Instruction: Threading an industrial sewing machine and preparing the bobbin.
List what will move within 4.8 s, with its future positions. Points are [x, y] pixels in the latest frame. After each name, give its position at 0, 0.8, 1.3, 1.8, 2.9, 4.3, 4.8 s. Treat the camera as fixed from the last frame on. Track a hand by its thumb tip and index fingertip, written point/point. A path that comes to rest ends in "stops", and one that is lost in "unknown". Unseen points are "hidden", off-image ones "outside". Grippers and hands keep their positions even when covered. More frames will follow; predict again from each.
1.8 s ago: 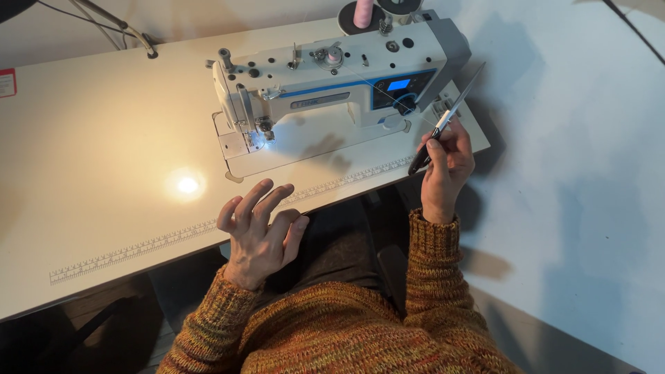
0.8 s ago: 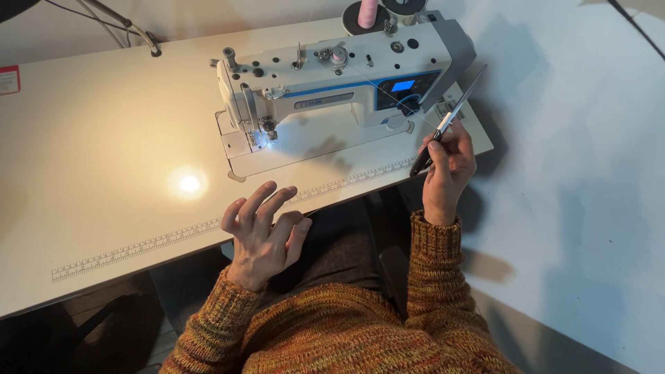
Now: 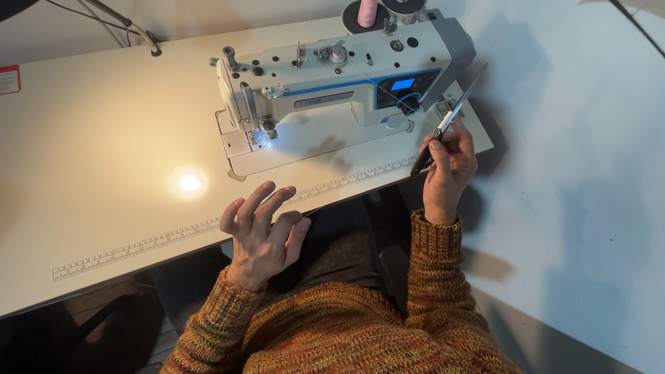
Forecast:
black-handled scissors: [447, 122] [444, 122] [444, 122] [447, 123] [438, 134] [349, 190] [327, 188]
pale pink thread: [392, 96] [392, 96] [391, 96] [394, 97] [372, 199] [310, 239] [295, 244]
left hand: [306, 218]/[294, 224] [306, 218]/[294, 224] [303, 218]/[291, 225] [302, 217]/[291, 224] [344, 234]/[320, 232] [319, 279]/[331, 267] [309, 291]/[306, 280]
right hand: [434, 142]/[448, 117] [432, 143]/[446, 116] [433, 142]/[447, 118] [433, 144]/[443, 126] [426, 150]/[438, 132] [358, 225]/[344, 183] [356, 217]/[321, 181]

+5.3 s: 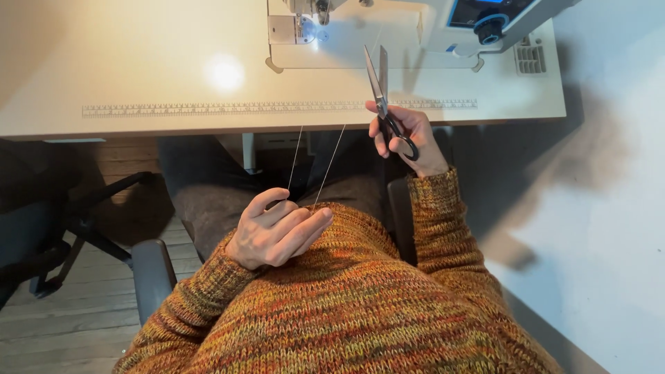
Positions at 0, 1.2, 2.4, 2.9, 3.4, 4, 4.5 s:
black-handled scissors: [383, 108] [433, 99] [456, 111] stops
pale pink thread: [328, 168] [310, 161] [350, 159] [340, 174] [338, 162] [334, 158] [335, 157]
left hand: [324, 215]/[326, 207] [327, 213]/[346, 199] [341, 203]/[344, 177] [323, 73]/[312, 83] [298, 15]/[289, 36] [306, 17]/[292, 36] [308, 12]/[292, 32]
right hand: [395, 145]/[371, 104] [436, 136]/[433, 92] [367, 49]/[355, 58] [367, 49]/[359, 53] [362, 51]/[358, 54] [362, 44]/[358, 49] [355, 46]/[352, 45]

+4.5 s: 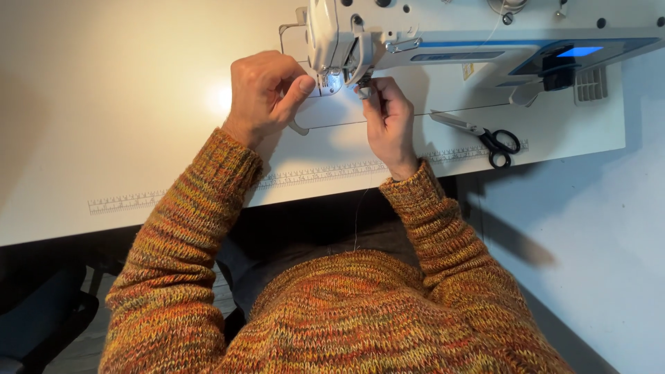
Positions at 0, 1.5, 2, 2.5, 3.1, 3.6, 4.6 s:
pale pink thread: [359, 208] [343, 221] [341, 141] [351, 110] [392, 74] [392, 65] [371, 68]
left hand: [314, 75]/[299, 89] [306, 58]/[308, 81] [354, 107]/[350, 108] [339, 88]/[337, 92] [348, 95]/[347, 84] [354, 87]/[353, 88] [348, 90]/[350, 91]
right hand: [366, 91]/[362, 89] [358, 111]/[353, 107] [342, 145]/[341, 140] [362, 132]/[356, 125] [421, 88]/[413, 75] [417, 82]/[417, 62] [387, 67]/[390, 42]

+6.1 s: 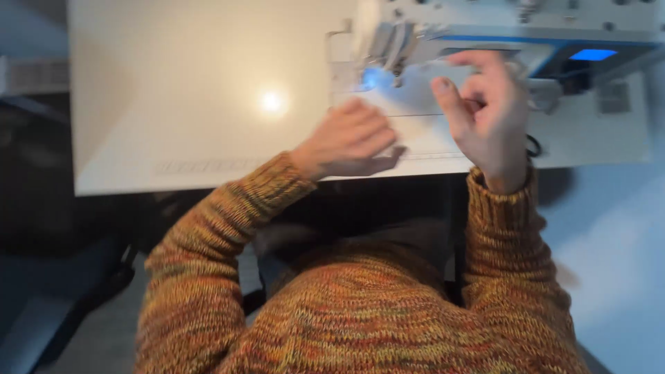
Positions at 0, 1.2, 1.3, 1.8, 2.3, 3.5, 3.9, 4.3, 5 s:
pale pink thread: [431, 64] hidden hidden hidden [397, 105] [442, 159] [406, 184] [430, 171] [410, 103]
left hand: [397, 148]/[383, 140] [404, 194]/[404, 189] [408, 193]/[409, 188] [373, 188]/[379, 183] [359, 146]/[359, 112] [420, 193]/[419, 172] [358, 176]/[356, 168] [400, 139]/[409, 129] [392, 105]/[390, 100]
right hand: [436, 87]/[442, 78] [336, 179]/[342, 156] [338, 182]/[338, 153] [338, 184]/[327, 155] [406, 154]/[401, 141] [563, 90]/[519, 102] [500, 146]/[469, 138] [441, 129]/[428, 92] [422, 109]/[416, 102]

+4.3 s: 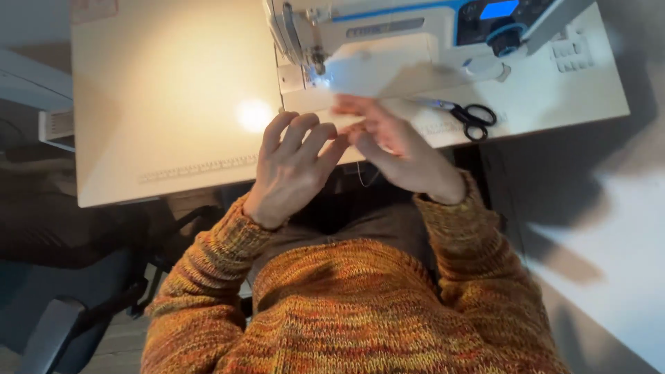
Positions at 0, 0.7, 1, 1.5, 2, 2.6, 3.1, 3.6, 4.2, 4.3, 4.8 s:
pale pink thread: [363, 175] [336, 110] [332, 100] [338, 85] [353, 83] [336, 97] [337, 90] [351, 63] [343, 71] [343, 71] [333, 72]
left hand: [335, 147]/[340, 136] [322, 114]/[315, 111] [302, 118]/[296, 116] [347, 118]/[324, 83] [341, 103]/[342, 95] [330, 106]/[330, 92] [328, 98]/[325, 89] [319, 97]/[311, 90] [317, 94]/[310, 88] [318, 91]/[310, 86] [323, 83]/[315, 71]
right hand: [353, 133]/[345, 97] [352, 113]/[347, 107] [357, 98]/[358, 94] [360, 89]/[358, 87] [367, 99]/[359, 89] [343, 106]/[333, 99] [348, 93]/[344, 89] [355, 75]/[358, 63] [349, 81]/[355, 68] stops

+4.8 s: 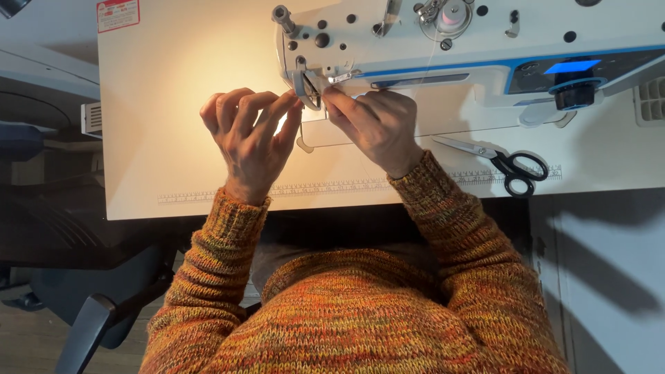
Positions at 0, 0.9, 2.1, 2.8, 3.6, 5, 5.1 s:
pale pink thread: [312, 95] [254, 103] hidden hidden [156, 206] [205, 203] [208, 202]
left hand: [303, 104]/[292, 94] [204, 106]/[202, 112] [59, 142]/[93, 156] [27, 265]/[36, 257] [102, 244]/[126, 254] [168, 205]/[166, 208] [170, 204]/[168, 206]
right hand: [330, 103]/[331, 93] [364, 116]/[365, 110] [336, 114]/[335, 97] [322, 66]/[308, 54] [359, 87]/[356, 77] [352, 62]/[340, 65] [352, 62]/[341, 66]

